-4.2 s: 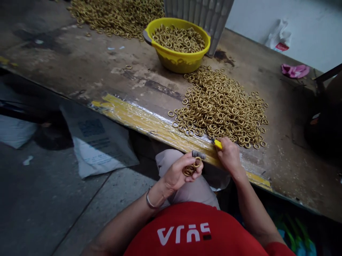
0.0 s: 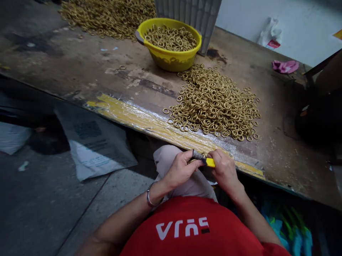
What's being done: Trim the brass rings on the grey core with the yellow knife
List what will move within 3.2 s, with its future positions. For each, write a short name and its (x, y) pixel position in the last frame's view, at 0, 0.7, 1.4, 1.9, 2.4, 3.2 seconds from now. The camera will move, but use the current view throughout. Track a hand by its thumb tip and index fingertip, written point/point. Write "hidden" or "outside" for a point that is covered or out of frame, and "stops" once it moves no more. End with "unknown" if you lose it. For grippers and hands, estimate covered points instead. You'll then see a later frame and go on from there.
yellow utility knife: (210, 162) (211, 133) (212, 150) (207, 158) (222, 139) (216, 151)
bunch of brass rings: (191, 161) (186, 161) (186, 155) (189, 156) (189, 160) (189, 167)
left hand: (203, 162)/(199, 166) (193, 151)/(196, 157) (198, 154)/(195, 155) (199, 154)/(196, 158) (202, 161)/(197, 164) (202, 157)/(198, 160)
right hand: (214, 160)/(208, 158) (217, 137)/(213, 135) (200, 148)/(204, 152) (209, 159)/(203, 156) (225, 142)/(222, 139) (204, 153)/(206, 159)

